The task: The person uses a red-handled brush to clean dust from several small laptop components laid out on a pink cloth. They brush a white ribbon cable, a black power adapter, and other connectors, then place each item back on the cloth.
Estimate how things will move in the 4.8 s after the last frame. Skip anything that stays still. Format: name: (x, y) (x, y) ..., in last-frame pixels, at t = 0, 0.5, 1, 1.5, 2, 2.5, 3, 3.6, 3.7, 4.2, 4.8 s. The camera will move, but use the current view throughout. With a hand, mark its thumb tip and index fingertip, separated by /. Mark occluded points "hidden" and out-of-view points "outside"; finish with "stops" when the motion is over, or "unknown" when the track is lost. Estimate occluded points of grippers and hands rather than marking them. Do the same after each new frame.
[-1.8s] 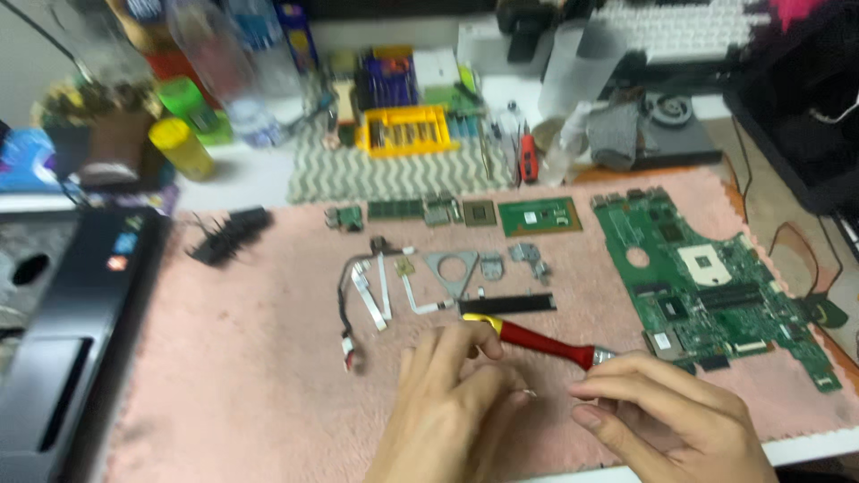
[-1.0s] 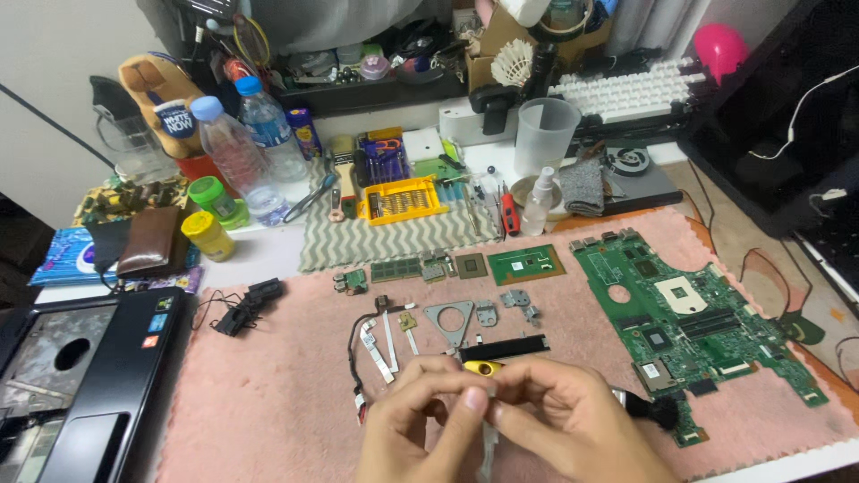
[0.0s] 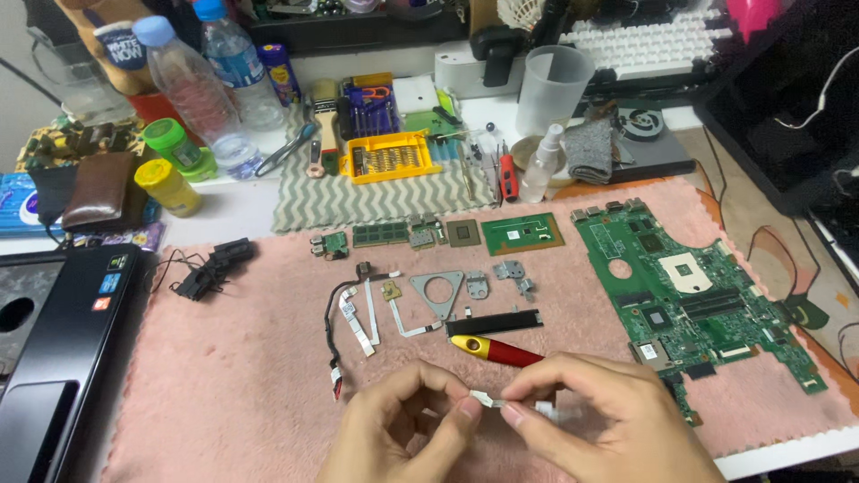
white flat ribbon cable: (502, 404) (530, 416) (538, 404) (543, 410) (523, 408) (523, 395) (521, 400) (511, 410) (505, 414) (498, 408) (483, 371)
left hand: (477, 402)/(467, 410) (490, 414)/(481, 419) (487, 406)/(495, 404) (497, 429)/(498, 406) (486, 417)/(483, 415) (481, 419)/(485, 409) (488, 418)/(489, 403) (496, 433)/(492, 409) (493, 435)/(492, 408) (486, 411)/(478, 401) (454, 376)/(451, 370)
right hand: (511, 411)/(507, 404) (503, 414)/(513, 420) (508, 409)/(511, 402) (512, 413)/(509, 396) (511, 427)/(504, 385) (526, 417)/(517, 360) (521, 424)/(518, 366) (526, 414)/(512, 392) (522, 416)/(506, 398) (515, 428)/(493, 405) (518, 412)/(513, 361)

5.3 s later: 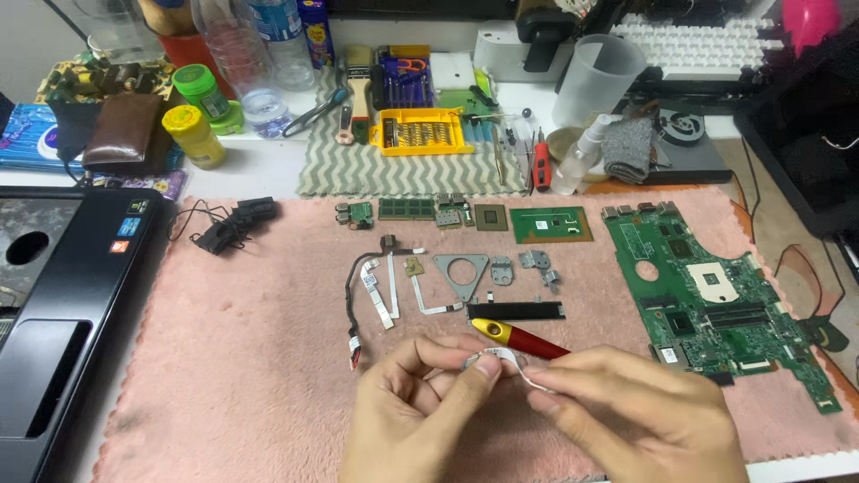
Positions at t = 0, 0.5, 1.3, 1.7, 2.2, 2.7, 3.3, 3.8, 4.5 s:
white flat ribbon cable: (509, 356) (519, 357) (511, 369) (519, 376) (520, 353) (549, 398) (545, 393) (530, 417) (513, 370)
left hand: (488, 367)/(471, 367) (505, 375)/(481, 384) (503, 379)/(472, 392) (512, 382)/(481, 389) (501, 369)/(486, 364) (520, 410)/(484, 449) (520, 397)/(526, 366) (532, 437)/(530, 409) (521, 393)/(519, 380)
right hand: (532, 397)/(523, 374) (547, 374)/(540, 360) (538, 401)/(528, 358) (545, 403)/(540, 390) (559, 374)/(534, 348) (570, 391)/(548, 392) (559, 415)/(544, 402) (543, 434)/(538, 415) (533, 402)/(527, 387)

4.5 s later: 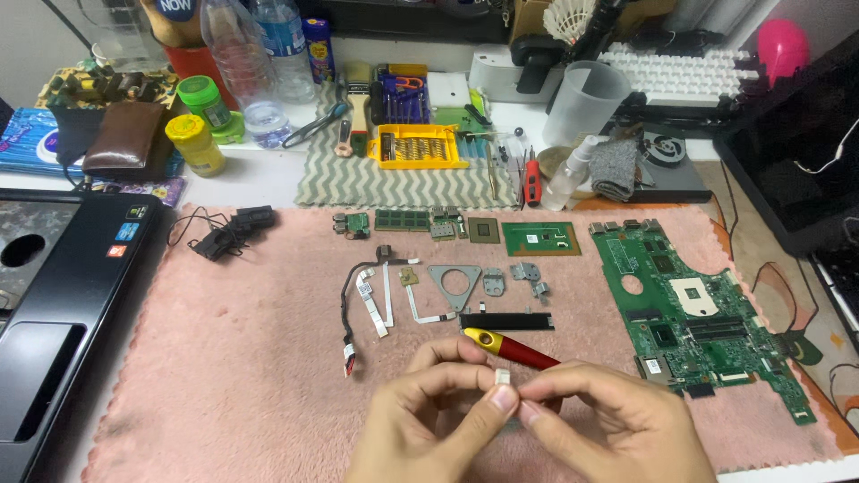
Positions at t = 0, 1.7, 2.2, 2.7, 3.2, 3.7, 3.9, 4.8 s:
white flat ribbon cable: (503, 380) (321, 323) (299, 326) stops
red and gold handled brush: (548, 362) (548, 362) (548, 362) (548, 362) (548, 362) (560, 374) (561, 389) (625, 373)
black wired laptop speaker pair: (232, 233) (232, 233) (232, 233) (232, 233) (247, 221) (236, 222) (221, 216) (513, 333)
left hand: (511, 401)/(509, 389) (320, 298)/(307, 285) (236, 283)/(231, 281) (225, 282)/(152, 205) (254, 243)/(245, 210) (242, 243)/(236, 196) (216, 234)/(231, 193) (500, 378)/(506, 359)
right hand: (523, 411)/(517, 396) (530, 397)/(519, 369) (534, 396)/(518, 369) (506, 386)/(498, 374) (560, 369)/(558, 348) (552, 396)/(542, 359) (553, 397)/(532, 359) (553, 363)/(543, 316)

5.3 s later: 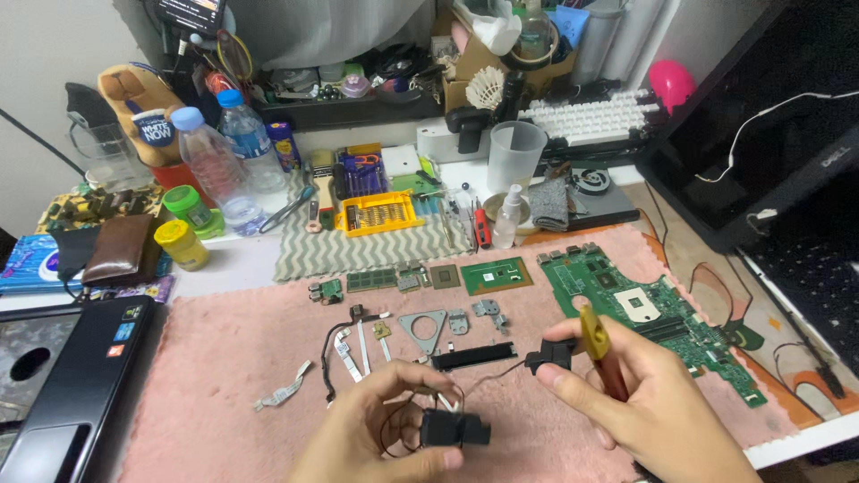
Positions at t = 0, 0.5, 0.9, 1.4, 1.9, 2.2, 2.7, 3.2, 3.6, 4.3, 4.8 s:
red and gold handled brush: (615, 385) (635, 396) (626, 429) (582, 436) (528, 459) (532, 449) outside (589, 465) (596, 455) (611, 413) (574, 455)
black wired laptop speaker pair: (476, 409) (465, 421) (457, 425) (472, 440) (459, 443) (468, 454) (458, 467) (483, 468) outside (506, 434) (507, 468)
left hand: (462, 455)/(450, 386) (420, 391)/(428, 364) (396, 380)/(389, 344) (414, 404)/(429, 381) (426, 405)/(452, 386) (461, 426)/(472, 418) (476, 476)/(454, 456) (438, 448)/(488, 416) (471, 459)/(498, 423) outside (470, 440)/(495, 418)
right hand: (545, 373)/(541, 346) (569, 395)/(564, 375) (564, 440)/(571, 431) (525, 457)/(581, 461) (466, 466)/outside (476, 451)/outside outside (515, 480)/(495, 449) outside (547, 427)/(529, 415) (526, 462)/(508, 440)

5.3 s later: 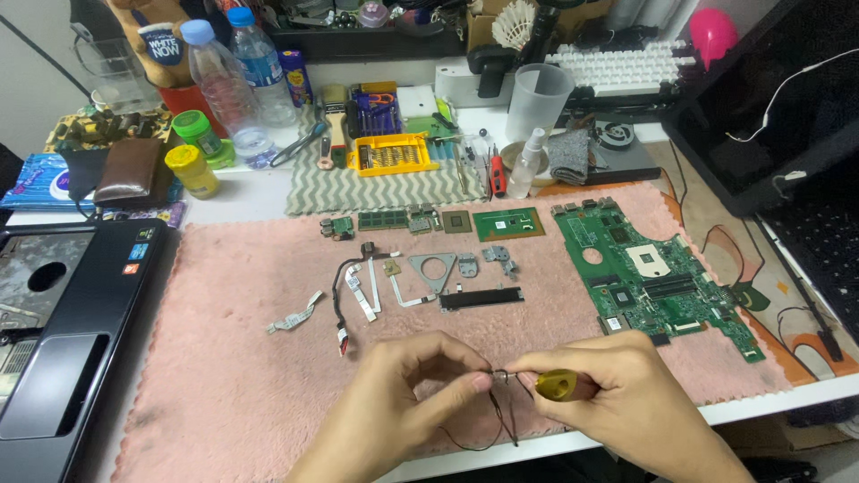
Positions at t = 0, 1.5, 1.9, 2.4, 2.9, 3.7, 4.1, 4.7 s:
red and gold handled brush: (574, 386) (625, 331) (642, 331) (651, 330) (608, 345) (550, 376) (552, 385) (624, 319)
black wired laptop speaker pair: (503, 400) (514, 344) (522, 333) (520, 313) (504, 338) (483, 380) (480, 383) (487, 355)
left hand: (489, 383)/(488, 376) (482, 389)/(462, 380) (460, 352)/(473, 340) (442, 349)/(456, 389) (449, 368)/(450, 332) (470, 357)/(450, 384) (458, 357)/(436, 382) (410, 359)/(419, 336)
right hand: (523, 393)/(510, 373) (570, 324)/(560, 316) (577, 317)/(571, 311) (588, 309)/(577, 305) (542, 336)/(526, 332) (503, 405)/(523, 403) (515, 428)/(522, 403) (571, 310)/(563, 318)

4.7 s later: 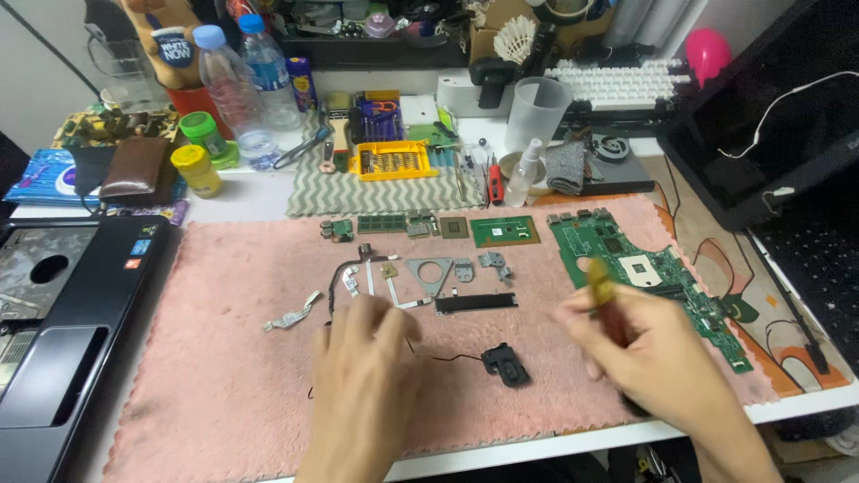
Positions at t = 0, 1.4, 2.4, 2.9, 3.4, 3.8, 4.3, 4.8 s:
red and gold handled brush: (615, 329) (605, 365) (591, 371) (604, 345) (649, 300) (619, 298) (649, 333) (655, 320)
black wired laptop speaker pair: (481, 361) (459, 386) (454, 393) (446, 384) (470, 339) (463, 336) stops
left hand: (405, 362)/(414, 340) (462, 412)/(455, 368) (458, 421)/(453, 371) (412, 366)/(435, 365) (478, 368)/(465, 310) (472, 366)/(457, 307) (469, 362)/(451, 305) (453, 355)/(452, 308)
right hand: (564, 318)/(556, 326) (539, 367)/(515, 370) (522, 379)/(504, 367) (522, 356)/(495, 358) (556, 304)/(519, 311) (544, 309)/(509, 318) (537, 318)/(504, 308) (552, 321)/(519, 310)

